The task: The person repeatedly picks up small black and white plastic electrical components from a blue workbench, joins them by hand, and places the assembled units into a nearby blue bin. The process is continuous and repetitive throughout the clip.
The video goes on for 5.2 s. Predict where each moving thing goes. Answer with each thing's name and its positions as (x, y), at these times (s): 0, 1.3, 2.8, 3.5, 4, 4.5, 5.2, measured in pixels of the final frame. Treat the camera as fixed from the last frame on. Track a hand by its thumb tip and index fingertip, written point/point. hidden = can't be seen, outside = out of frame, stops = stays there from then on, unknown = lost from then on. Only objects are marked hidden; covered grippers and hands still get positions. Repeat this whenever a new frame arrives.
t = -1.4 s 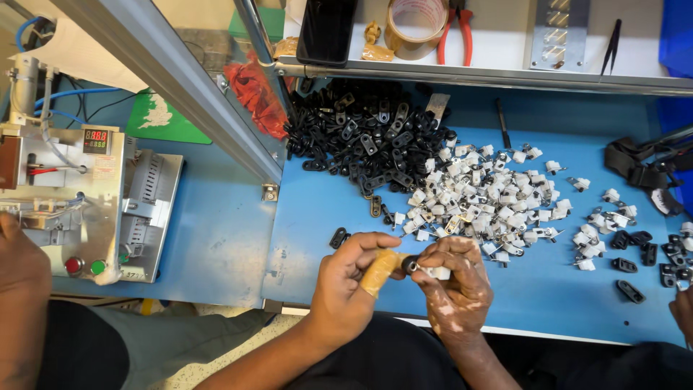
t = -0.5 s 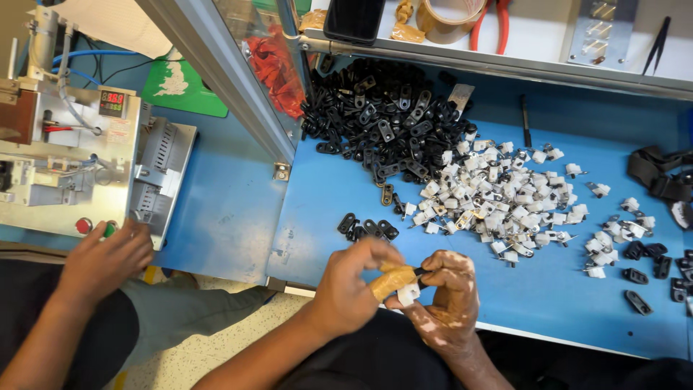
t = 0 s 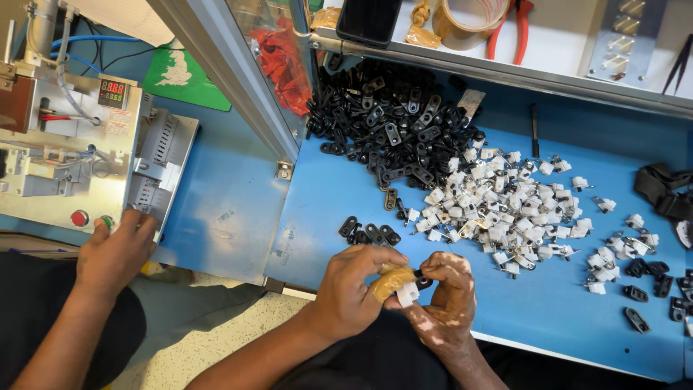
black oval plastic housing: (420, 280) (263, 160) hidden hidden hidden hidden hidden
white connector with metal tab: (407, 294) (267, 166) hidden hidden hidden hidden hidden
black oval plastic housing: hidden hidden (395, 250) (408, 256) (411, 261) (403, 284) (413, 286)
white connector with metal tab: hidden (414, 211) (414, 257) (416, 254) (417, 274) (419, 283) (430, 301)
left hand: (400, 278)/(397, 250) (395, 171)/(391, 156) (405, 237)/(413, 251) (410, 269)/(415, 248) (418, 272)/(417, 243) (412, 282)/(408, 268) (408, 318)/(406, 292)
right hand: (388, 302)/(431, 271) (422, 193)/(424, 188) (434, 260)/(436, 249) (430, 263)/(437, 244) (423, 288)/(440, 265) (424, 301)/(448, 280) (424, 338)/(436, 316)

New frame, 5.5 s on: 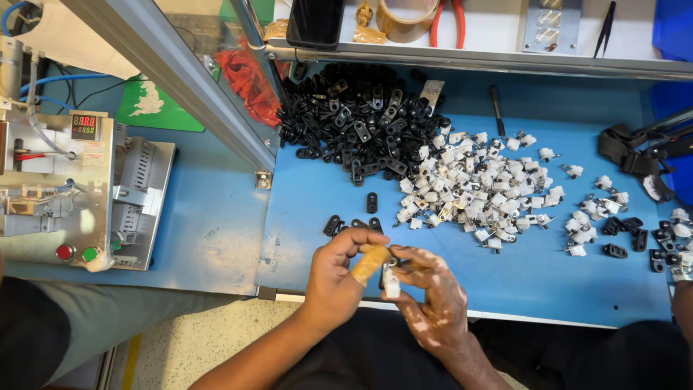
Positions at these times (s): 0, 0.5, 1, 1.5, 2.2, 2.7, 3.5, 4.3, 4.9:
black oval plastic housing: (387, 272) (393, 275) (401, 272) (346, 251) (229, 218) (229, 218) hidden hidden hidden
white connector with metal tab: (392, 285) (390, 300) (393, 292) (356, 257) (235, 222) (235, 222) hidden hidden hidden
black oval plastic housing: hidden hidden hidden hidden hidden (387, 204) (392, 227) (411, 264) (413, 254)
white connector with metal tab: hidden hidden hidden hidden (411, 229) (406, 227) (423, 221) (418, 256) (419, 259)
left hand: (382, 260)/(384, 244) (385, 276)/(377, 247) (370, 280)/(365, 252) (326, 252)/(323, 237) (374, 211)/(374, 198) (386, 211)/(393, 206) (379, 217)/(392, 210) (401, 255)/(409, 248) (397, 267)/(406, 237)
right hand: (386, 291)/(400, 271) (378, 299)/(394, 281) (369, 305)/(391, 281) (356, 281)/(371, 245) (408, 233)/(416, 223) (404, 232)/(409, 221) (418, 230)/(424, 213) (423, 262)/(420, 244) (417, 273)/(424, 250)

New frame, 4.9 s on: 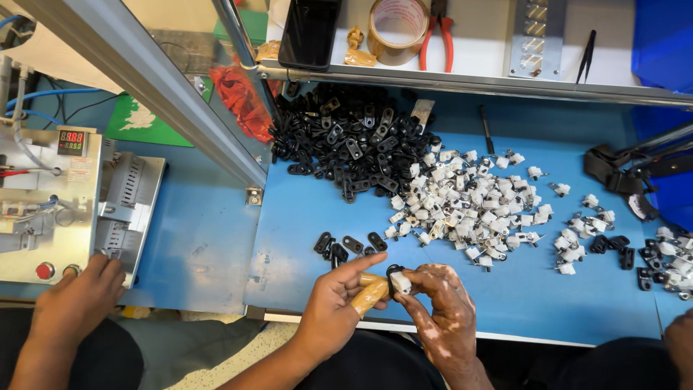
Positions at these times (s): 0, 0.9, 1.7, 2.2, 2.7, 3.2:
black oval plastic housing: (394, 278) (391, 303) (386, 285) (405, 241) (408, 256) (387, 277)
white connector with metal tab: (401, 283) (400, 293) (396, 274) (414, 246) (418, 258) (401, 276)
left hand: (379, 291)/(388, 261) (382, 288)/(390, 282) (382, 283)/(388, 260) (388, 252)/(394, 231) (408, 259)/(396, 246) (378, 271)/(374, 257)
right hand: (399, 298)/(406, 274) (406, 296)/(405, 287) (402, 286)/(404, 266) (413, 260)/(423, 239) (411, 273)/(424, 253) (391, 284)/(411, 262)

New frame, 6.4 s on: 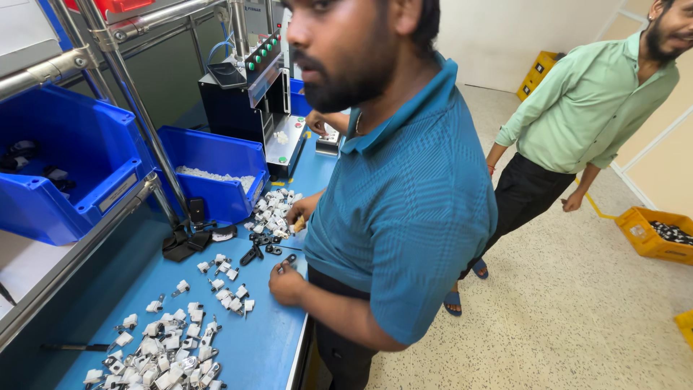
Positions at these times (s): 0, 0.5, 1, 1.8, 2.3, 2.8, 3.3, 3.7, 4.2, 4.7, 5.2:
right hand: (295, 272)/(294, 270) (285, 265)/(287, 260) outside/(162, 384) outside outside outside outside outside outside outside outside

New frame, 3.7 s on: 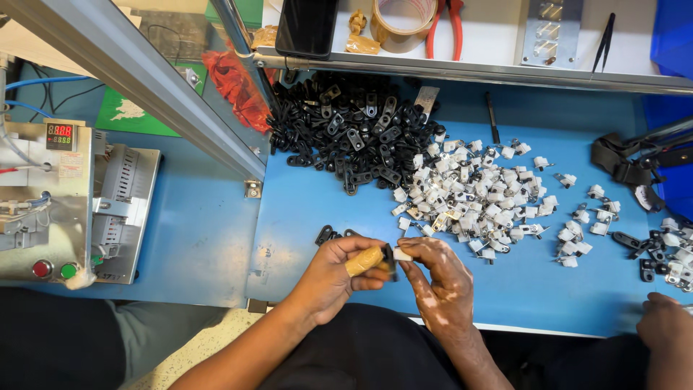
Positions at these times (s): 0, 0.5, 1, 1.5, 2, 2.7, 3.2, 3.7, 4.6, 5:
black oval plastic housing: (389, 260) (388, 277) (376, 260) (391, 267) (391, 271) (378, 268) (386, 270) (332, 250) (221, 221) (221, 221)
white connector with metal tab: (402, 255) (398, 270) (383, 266) (400, 268) (419, 278) (383, 282) (377, 283) (337, 247) (230, 224) hidden
black oval plastic housing: hidden hidden hidden hidden hidden hidden hidden hidden (369, 232) (388, 264)
white connector with metal tab: hidden hidden hidden hidden hidden hidden hidden hidden (420, 259) (401, 257)
left hand: (372, 249)/(383, 252) (380, 264)/(389, 257) (366, 273)/(369, 238) (373, 270)/(376, 246) (378, 270)/(371, 258) (372, 257)/(376, 237) (373, 266)/(374, 242) (330, 242)/(335, 227) (375, 233)/(372, 223) (377, 250)/(385, 249)
right hand: (401, 265)/(404, 247) (404, 275)/(403, 260) (381, 280)/(390, 255) (388, 281)/(407, 259) (396, 281)/(403, 269) (370, 293)/(391, 268) (364, 297)/(395, 274) (362, 287)/(371, 258) (413, 267)/(416, 254) (399, 265)/(405, 249)

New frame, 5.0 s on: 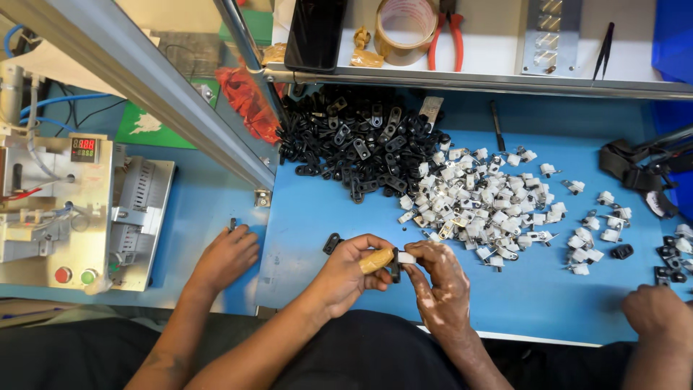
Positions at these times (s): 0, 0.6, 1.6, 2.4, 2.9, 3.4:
black oval plastic housing: (394, 265) (392, 263) (402, 274) (417, 300) (425, 309) (376, 245)
white connector with metal tab: (406, 258) (399, 256) (426, 284) (422, 314) (423, 322) (373, 248)
left hand: (383, 252)/(390, 251) (380, 269)/(385, 250) (390, 271)/(389, 251) (407, 290)/(402, 273) (402, 291)/(409, 278) (358, 242)/(367, 239)
right hand: (404, 266)/(410, 250) (395, 267)/(397, 245) (402, 285)/(411, 272) (406, 327)/(423, 303) (404, 341)/(451, 294) (411, 258)/(435, 212)

